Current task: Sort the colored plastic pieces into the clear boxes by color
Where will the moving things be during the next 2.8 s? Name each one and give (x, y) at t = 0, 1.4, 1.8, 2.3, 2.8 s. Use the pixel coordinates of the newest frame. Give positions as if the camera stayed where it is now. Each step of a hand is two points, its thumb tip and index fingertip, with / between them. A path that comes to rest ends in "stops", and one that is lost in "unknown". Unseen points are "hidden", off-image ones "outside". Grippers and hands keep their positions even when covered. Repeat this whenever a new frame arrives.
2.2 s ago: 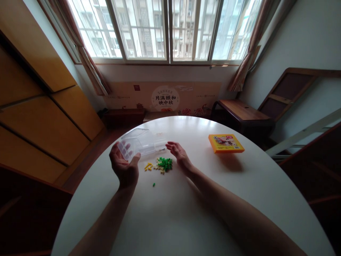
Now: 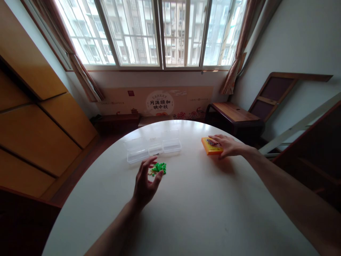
orange hinged plastic box: (213, 145) (188, 175) (177, 174) (165, 173) (160, 157)
brown plastic pieces: hidden hidden (178, 177) (167, 173) (161, 159)
left hand: (160, 170)/(156, 158) (179, 190)/(182, 170) (155, 160)/(166, 162) (145, 158)/(154, 155) (159, 173)/(144, 149)
right hand: (218, 157)/(209, 136) (193, 187)/(199, 154) (194, 197)/(192, 156) (186, 173)/(182, 160) (177, 164)/(177, 152)

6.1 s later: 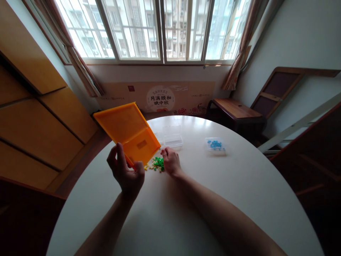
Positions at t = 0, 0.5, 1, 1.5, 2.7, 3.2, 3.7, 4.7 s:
orange hinged plastic box: (131, 134) (151, 137) (167, 140) (198, 130) (192, 135) stops
clear hinged plastic box: (215, 146) (215, 146) (215, 146) (215, 146) (192, 164) (177, 171) (181, 172) (180, 158)
blue plastic pieces: (215, 144) (215, 144) (215, 144) hidden (192, 164) (173, 174) (176, 175) (176, 162)
right hand: (163, 150)/(161, 155) (172, 144)/(170, 144) (185, 143)/(183, 137) (209, 129)/(209, 125) (198, 174)/(185, 152) (180, 183)/(176, 161) (181, 184)/(180, 165) (179, 173)/(181, 155)

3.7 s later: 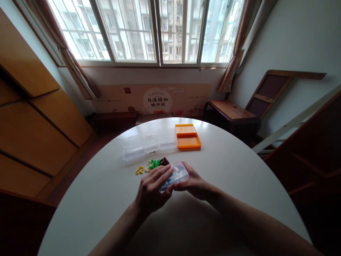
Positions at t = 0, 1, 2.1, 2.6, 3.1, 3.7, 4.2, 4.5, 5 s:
clear hinged plastic box: (174, 176) (173, 161) (174, 161) (173, 156) (141, 148) (136, 147) (150, 148) (176, 142) (209, 136)
blue plastic pieces: (170, 179) (170, 166) (168, 160) (171, 168) (170, 166) (169, 164) stops
left hand: (171, 183)/(175, 170) (168, 169)/(161, 155) (171, 182)/(184, 174) (164, 172)/(162, 162) (149, 160)/(125, 148) (145, 159)/(120, 148) (154, 164)/(132, 149) (158, 167)/(143, 150) (141, 157)/(130, 150)
right hand: (175, 188)/(174, 168) (174, 177)/(176, 158) (165, 155)/(163, 162) (173, 153)/(170, 153) (174, 143)/(173, 153) (160, 157)/(159, 160) (167, 150)/(168, 145) (183, 146)/(184, 140) (215, 138)/(217, 136)

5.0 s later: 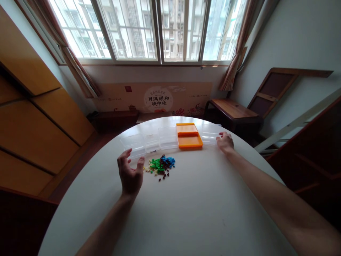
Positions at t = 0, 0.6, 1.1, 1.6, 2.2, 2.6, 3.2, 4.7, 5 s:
orange hinged plastic box: (189, 137) (189, 137) (189, 137) (189, 137) (189, 137) (183, 137) (163, 137) stops
clear hinged plastic box: (169, 139) (169, 139) (169, 139) (169, 139) (169, 139) (169, 139) (138, 140) stops
clear hinged plastic box: (212, 135) (210, 137) (208, 136) (208, 136) (207, 135) (200, 133) (182, 131) stops
larger clear hinged box: (134, 147) (134, 147) (134, 147) (134, 147) (134, 147) (127, 149) (101, 158) (100, 162) (100, 162)
small clear latched box: (152, 144) (152, 144) (152, 144) (152, 144) (152, 144) (152, 144) (120, 147) stops
left hand: (143, 157)/(132, 149) (145, 159)/(138, 153) (145, 159)/(138, 153) (141, 158)/(135, 150) (140, 158)/(136, 153) (136, 157)/(133, 157) (125, 158)/(121, 157) (162, 246)/(155, 174) outside/(184, 205)
right hand: (218, 137)/(219, 135) (216, 140)/(208, 134) (215, 138)/(203, 134) (213, 137)/(203, 133) (205, 139)/(203, 135) (197, 139)/(196, 139) (176, 141)/(176, 138) (269, 237)/(225, 161) outside/(187, 203)

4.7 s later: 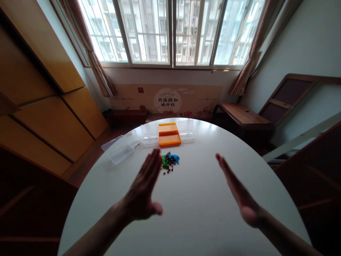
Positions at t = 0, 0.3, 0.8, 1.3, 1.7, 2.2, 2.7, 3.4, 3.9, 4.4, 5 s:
orange hinged plastic box: (169, 135) (169, 135) (169, 135) (169, 135) (169, 135) (169, 135) (169, 135) (170, 134) (195, 140) (198, 142) (199, 142)
clear hinged plastic box: (150, 137) (150, 137) (150, 137) (150, 137) (150, 137) (150, 137) (150, 137) (152, 137) (177, 143) stops
clear hinged plastic box: (186, 134) (186, 134) (186, 134) (186, 134) (186, 134) (186, 134) (186, 134) (188, 133) (215, 137) (218, 140) (217, 140)
larger clear hinged box: (118, 151) (118, 151) (118, 151) (118, 151) (118, 151) (118, 151) (118, 151) (117, 147) (144, 146) (145, 147) (140, 146)
small clear latched box: (133, 141) (133, 141) (133, 141) (133, 141) (133, 141) (133, 141) (133, 141) (134, 136) (160, 139) stops
brown plastic pieces: (169, 161) (169, 161) (169, 161) (169, 162) (169, 162) (176, 172) (183, 183) stops
blue plastic pieces: (174, 158) (174, 158) (174, 158) (172, 159) (176, 162) (182, 168) (190, 174) stops
green plastic pieces: (164, 161) (164, 161) (164, 161) (161, 160) (166, 165) (172, 172) (179, 178) stops
left hand: (164, 210)/(163, 159) (174, 248)/(184, 193) (174, 223)/(180, 196) (164, 159)/(156, 150) (176, 166)/(170, 153) (192, 189)/(188, 167) (146, 147)/(140, 139) (150, 145)/(148, 141) (174, 153)/(171, 148) (177, 149)/(171, 147) (160, 147)/(164, 147)
right hand: (248, 215)/(221, 157) (204, 250)/(187, 192) (200, 239)/(186, 192) (168, 182)/(171, 150) (169, 179)/(167, 157) (187, 195)/(182, 172) (181, 153)/(181, 140) (177, 142)/(175, 141) (205, 149)/(201, 146) (208, 152)/(207, 153) (208, 152)/(208, 146)

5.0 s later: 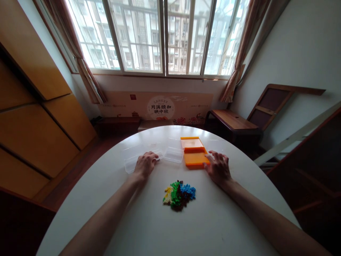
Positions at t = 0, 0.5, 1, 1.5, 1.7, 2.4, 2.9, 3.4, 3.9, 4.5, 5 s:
larger clear hinged box: (133, 160) (126, 159) (130, 155) (135, 156) (137, 157) (143, 162) stops
left hand: (154, 159)/(159, 159) (144, 165)/(148, 158) (145, 164)/(148, 164) (150, 167)/(153, 168) (150, 168)/(153, 167) (172, 179)/(176, 178) (174, 202)/(180, 193) (159, 200)/(166, 196) (165, 196)/(168, 198) (172, 188)/(172, 191) (178, 189)/(179, 191)
right hand: (206, 163)/(205, 156) (175, 160)/(175, 163) (181, 162)/(177, 155) (217, 163)/(215, 157) (216, 159)/(214, 154) (191, 172)/(187, 170) (186, 189)/(180, 184) (187, 190)/(181, 188) (186, 191)/(181, 189) (183, 191)/(180, 188) (183, 189)/(180, 191)

